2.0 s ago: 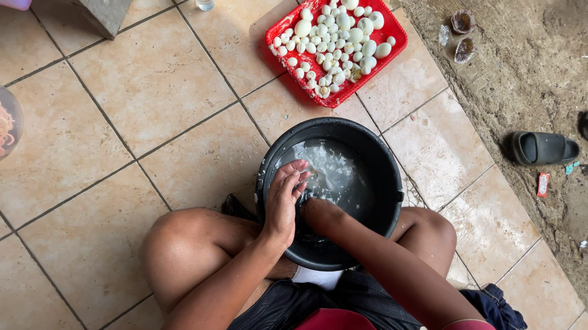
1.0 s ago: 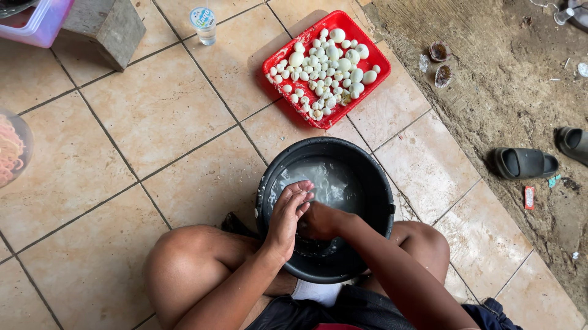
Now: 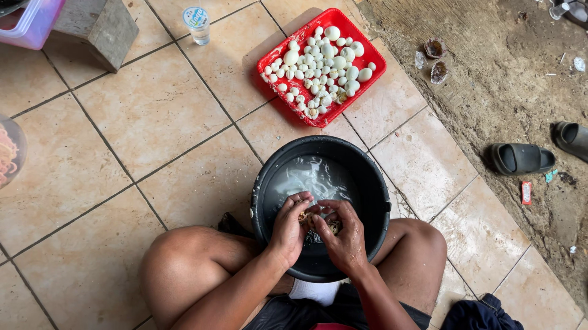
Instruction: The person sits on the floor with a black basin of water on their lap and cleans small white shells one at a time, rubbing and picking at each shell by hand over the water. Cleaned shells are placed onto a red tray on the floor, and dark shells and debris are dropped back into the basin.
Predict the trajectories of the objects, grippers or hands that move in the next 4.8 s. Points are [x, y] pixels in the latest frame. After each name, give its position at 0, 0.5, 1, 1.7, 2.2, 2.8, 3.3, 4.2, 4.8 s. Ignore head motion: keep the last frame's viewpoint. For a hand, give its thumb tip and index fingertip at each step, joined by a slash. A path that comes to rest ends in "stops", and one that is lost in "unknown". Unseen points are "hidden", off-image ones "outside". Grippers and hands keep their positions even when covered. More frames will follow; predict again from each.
left hand: [305, 202]/[308, 195] [301, 197]/[308, 193] [292, 196]/[305, 195] [301, 198]/[308, 196] [308, 200]/[314, 196] [325, 207]/[323, 207] [336, 215]/[330, 217] [335, 222]/[335, 215] [336, 219]/[339, 213]
right hand: [316, 220]/[321, 202] [311, 238]/[310, 233] [305, 261]/[309, 261] [309, 266]/[305, 256] [315, 266]/[308, 261] [320, 238]/[323, 224] [330, 224]/[338, 208] [337, 223]/[339, 217] [343, 222]/[345, 216]

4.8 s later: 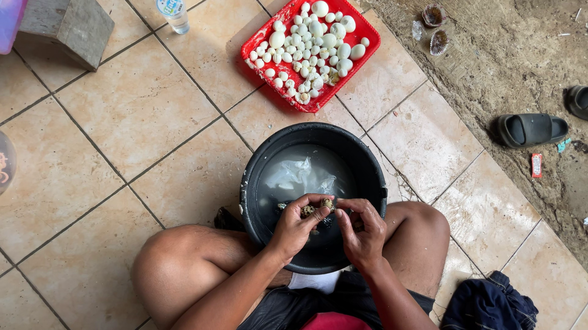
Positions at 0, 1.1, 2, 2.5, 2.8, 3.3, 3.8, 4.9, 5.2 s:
left hand: [330, 208]/[334, 201] [327, 210]/[333, 204] [330, 213]/[336, 207] [325, 212]/[338, 204] [319, 204]/[327, 189] [325, 207]/[332, 191] [328, 212]/[336, 202] [324, 205]/[334, 195] [322, 207]/[332, 193]
right hand: [337, 210]/[340, 203] [333, 211]/[333, 203] [335, 215]/[337, 217] [354, 198]/[353, 200] [348, 198]/[351, 192] [338, 207]/[338, 207] [342, 204]/[341, 207] [334, 206]/[333, 210] [348, 193]/[344, 196]

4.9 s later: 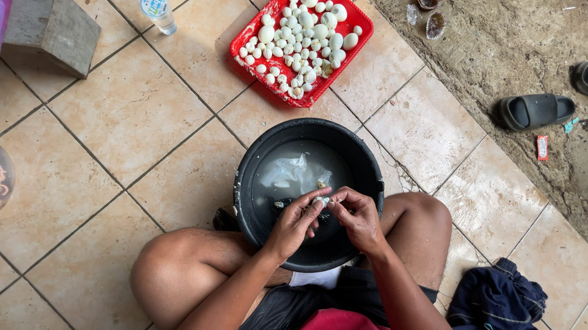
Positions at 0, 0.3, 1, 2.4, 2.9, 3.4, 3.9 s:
left hand: [319, 202]/[330, 190] [317, 204]/[327, 189] [322, 212]/[327, 189] [307, 200]/[320, 189] [312, 202]/[320, 191] [314, 203]/[326, 191] [308, 197]/[313, 180]
right hand: [331, 202]/[330, 206] [344, 188]/[341, 191] [327, 206]/[328, 202] [338, 195]/[342, 188] [323, 204]/[325, 197] [331, 202]/[331, 203] [343, 192]/[351, 191]

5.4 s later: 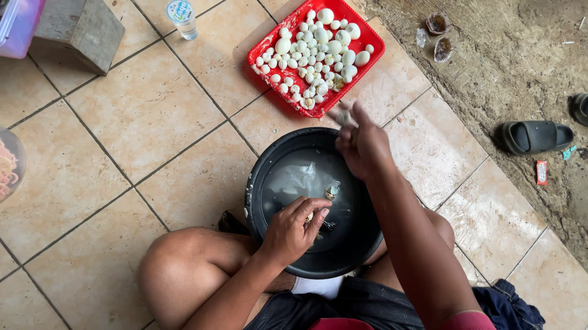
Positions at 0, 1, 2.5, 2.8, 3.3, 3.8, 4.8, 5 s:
left hand: [326, 210]/[327, 200] [299, 243]/[296, 246] [333, 222]/[336, 213] [329, 218]/[337, 206] [331, 221]/[340, 208] [333, 219]/[342, 204] [333, 224]/[336, 209] [334, 223]/[337, 210]
right hand: [358, 104]/[340, 106] [333, 258]/[320, 255] [344, 220]/[346, 218] [341, 220]/[346, 215] [348, 218]/[350, 213] [350, 214]/[351, 212] [351, 217]/[353, 211] [342, 226]/[345, 214]

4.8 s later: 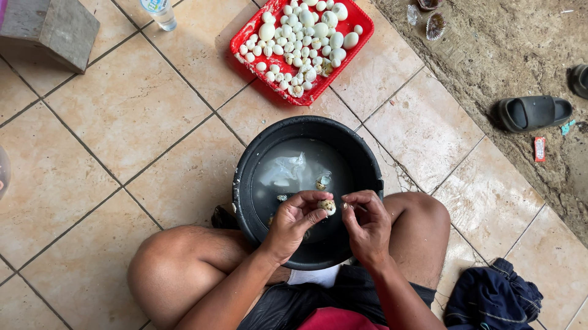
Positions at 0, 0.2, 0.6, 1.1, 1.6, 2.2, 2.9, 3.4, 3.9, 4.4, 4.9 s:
left hand: [325, 213]/[327, 197] [326, 212]/[329, 198] [331, 220]/[334, 208] [327, 215]/[328, 201] [323, 211]/[323, 182] [325, 214]/[329, 187] [320, 203]/[325, 194] [324, 209]/[332, 198] [322, 210]/[335, 195] [323, 213]/[330, 190] [330, 217]/[336, 193]
right hand: [344, 205]/[345, 199] [335, 214]/[337, 202] [345, 206]/[346, 204] [336, 217]/[334, 206] [346, 205]/[345, 193] [339, 206]/[338, 204] [328, 206]/[332, 198] [336, 203]/[342, 204] [338, 204]/[337, 202] [347, 200]/[347, 195] [338, 212]/[339, 209]

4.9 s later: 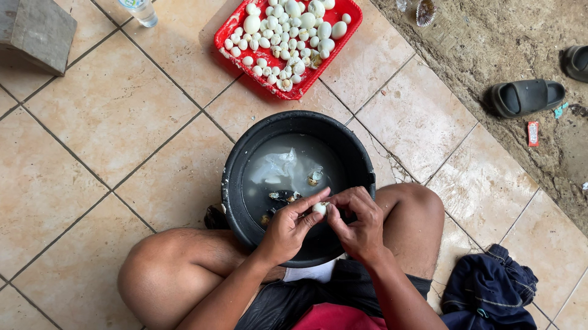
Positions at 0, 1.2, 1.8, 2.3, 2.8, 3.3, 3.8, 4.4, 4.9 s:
small speckled quail egg: [319, 209] [306, 194] [310, 197] [327, 206] [315, 196] [315, 196] [302, 173] [308, 189] hidden
left hand: [323, 212]/[328, 187] [298, 197]/[305, 186] [300, 197]/[312, 187] [324, 213]/[325, 192] [276, 184]/[272, 165] [272, 180]/[271, 162] [271, 174]/[271, 160] stops
right hand: [330, 206]/[332, 204] [312, 203]/[319, 194] [336, 195]/[340, 197] [335, 187]/[316, 191] [303, 156]/[309, 152] [303, 159]/[306, 165] [298, 178]/[295, 177] [300, 195]/[298, 198] [320, 101]/[308, 99]

